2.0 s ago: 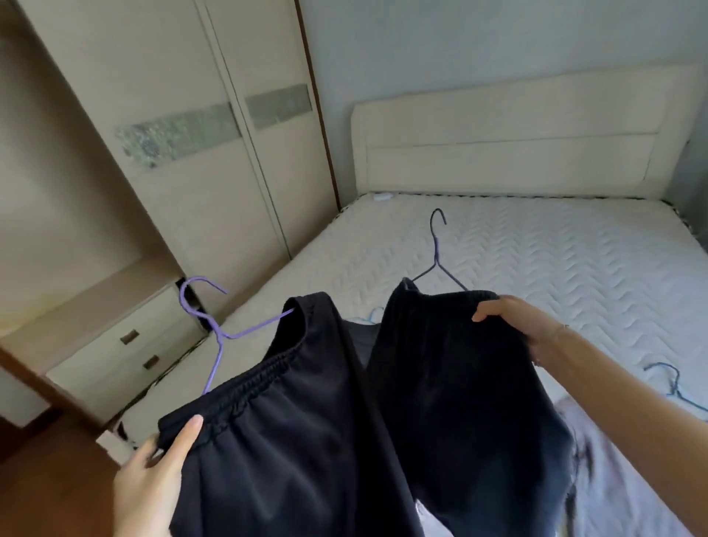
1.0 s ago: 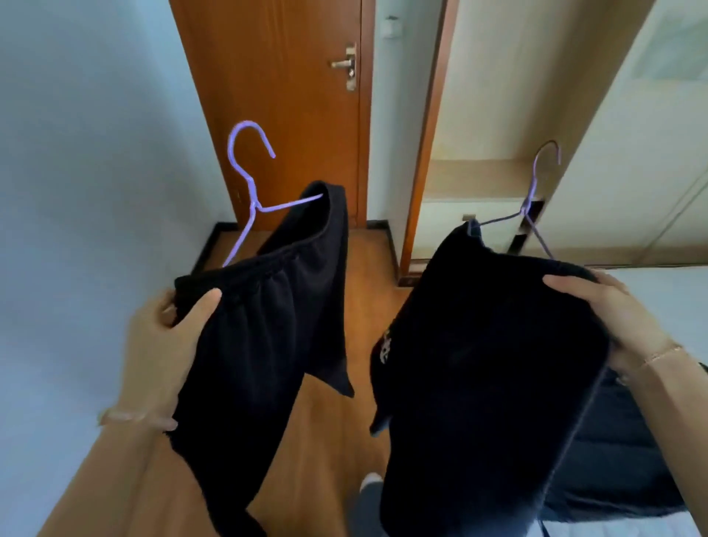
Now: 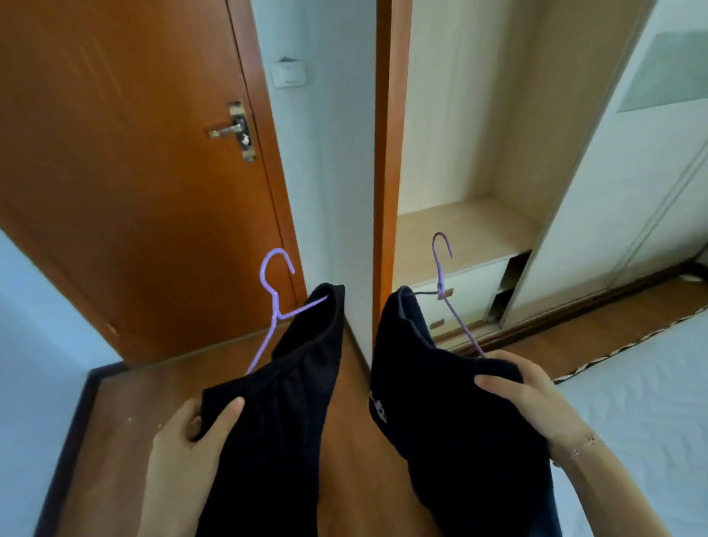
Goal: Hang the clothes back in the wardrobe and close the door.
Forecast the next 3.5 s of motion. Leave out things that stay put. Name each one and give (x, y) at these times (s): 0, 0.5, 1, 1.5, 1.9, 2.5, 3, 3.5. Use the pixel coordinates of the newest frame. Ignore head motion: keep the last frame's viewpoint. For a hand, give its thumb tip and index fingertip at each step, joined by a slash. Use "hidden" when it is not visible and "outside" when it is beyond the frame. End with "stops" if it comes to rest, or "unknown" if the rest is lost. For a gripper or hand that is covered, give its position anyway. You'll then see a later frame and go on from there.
black trousers on purple hanger: (271, 432) (407, 245) (468, 134) (467, 82) (445, 30) outside outside (406, 0)
navy shorts on purple hanger: (465, 426) (499, 282) (536, 172) (502, 94) (488, 35) (466, 3) outside outside
left hand: (246, 392)/(237, 412) (397, 230)/(396, 233) (463, 111)/(464, 120) (468, 97)/(467, 86) (453, 37)/(439, 33) outside outside outside
right hand: (473, 376)/(468, 369) (516, 257)/(514, 253) (544, 141)/(542, 139) (508, 77)/(507, 85) (496, 20)/(487, 28) outside outside outside

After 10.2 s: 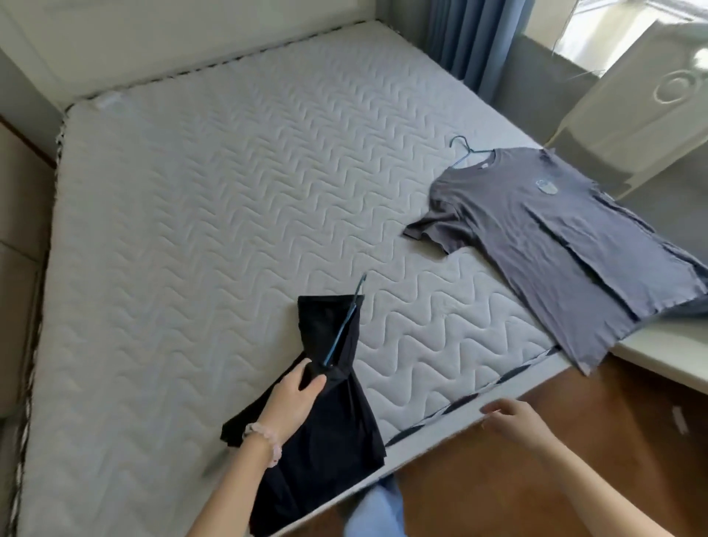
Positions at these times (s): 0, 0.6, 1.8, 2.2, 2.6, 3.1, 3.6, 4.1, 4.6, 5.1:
black T-shirt on blue hanger: (321, 421) outside (527, 196) (495, 221) (495, 221) (493, 230) (551, 177) outside hidden hidden
gray cat T-shirt on blue hanger: (559, 238) (559, 238) (559, 238) (559, 238) (559, 238) (520, 240) (529, 239) (518, 232) (514, 341) outside
left hand: (326, 372)/(322, 361) (644, 459)/(639, 473) (479, 195)/(466, 201) (450, 226)/(436, 232) (448, 224)/(444, 230) (446, 223)/(439, 229) (506, 201)/(505, 203) (613, 224)/(586, 229) unknown
right hand: (496, 424)/(483, 420) outside (547, 174)/(534, 175) (499, 176)/(488, 163) (487, 163)/(482, 149) (505, 160)/(499, 161) (542, 145)/(540, 148) (598, 124)/(592, 136) outside unknown

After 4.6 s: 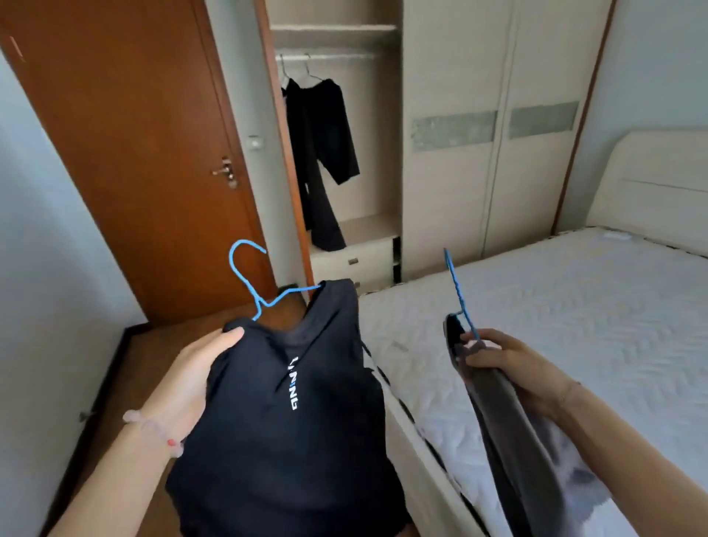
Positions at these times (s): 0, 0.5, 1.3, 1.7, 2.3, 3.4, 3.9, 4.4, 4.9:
black T-shirt on blue hanger: (293, 443) (130, 409) (180, 281) (228, 234) (298, 208) (374, 175) (367, 148) (345, 103) (343, 107)
gray cat T-shirt on blue hanger: (531, 454) (326, 347) (271, 267) (288, 228) (332, 217) (388, 173) (381, 140) (371, 97) (371, 101)
left hand: (253, 328)/(266, 326) (106, 336)/(114, 333) (169, 232)/(170, 231) (226, 196)/(229, 197) (294, 186)/(297, 184) (379, 165)/(379, 162) (367, 126)/(367, 124) (350, 73)/(352, 70) (348, 79)/(349, 76)
right hand: (473, 366)/(465, 347) (311, 286)/(308, 280) (259, 223)/(259, 219) (288, 191)/(288, 187) (328, 188)/(329, 184) (382, 157)/(381, 154) (374, 128)/(373, 126) (363, 76)/(362, 74) (365, 79)/(365, 78)

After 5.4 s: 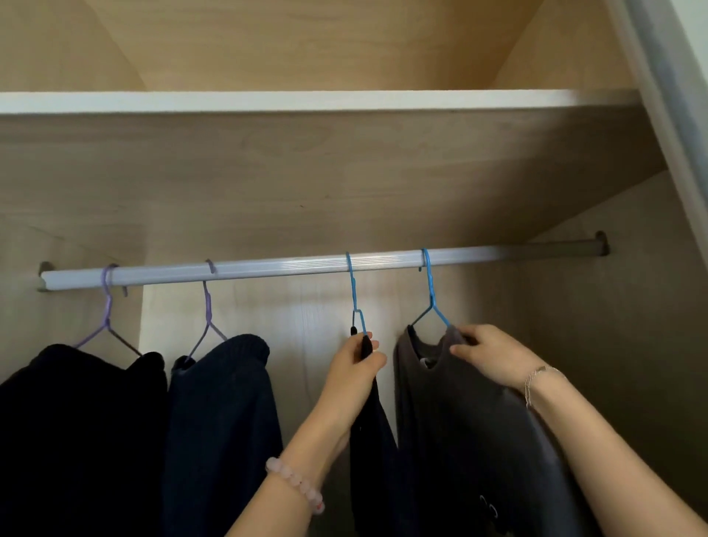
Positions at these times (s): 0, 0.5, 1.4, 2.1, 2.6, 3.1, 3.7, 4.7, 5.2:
black trousers on purple hanger: (83, 448) (83, 448) outside outside outside outside outside outside outside
navy shorts on purple hanger: (221, 437) (221, 437) outside (151, 504) outside hidden hidden hidden hidden
black T-shirt on blue hanger: (376, 465) outside stops
gray cat T-shirt on blue hanger: (487, 454) outside stops
left hand: (386, 356)/(384, 343) (328, 429)/(341, 385) outside/(5, 378) outside/(14, 386) (168, 430)/(184, 377) (247, 436)/(247, 378) outside outside outside
right hand: (449, 346)/(447, 348) (365, 331)/(346, 323) (185, 402)/(175, 403) (222, 364)/(215, 356) (305, 521)/(265, 522) outside unknown

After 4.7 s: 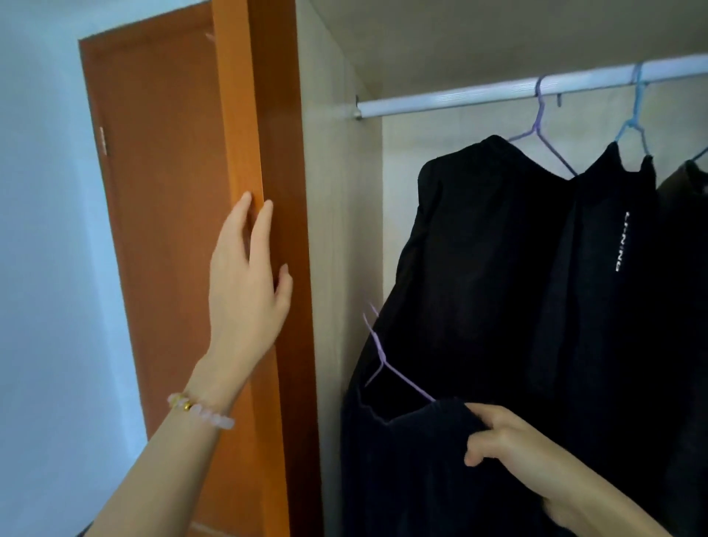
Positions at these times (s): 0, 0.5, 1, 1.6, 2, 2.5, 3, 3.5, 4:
black trousers on purple hanger: (476, 299) (476, 299) (476, 299) (476, 299) (476, 299) (476, 299) (524, 270) (510, 286) (459, 278)
navy shorts on purple hanger: (431, 482) (406, 447) (370, 399) (394, 271) (386, 263) (395, 283) (396, 276) (381, 279) (378, 279)
left hand: (279, 262)/(262, 203) (277, 263)/(256, 206) (283, 268)/(261, 209) (295, 240)/(266, 167) (287, 233)/(262, 165) (315, 244)/(318, 188) (429, 162)/(403, 155) (389, 191)/(400, 185) (402, 189)/(395, 174)

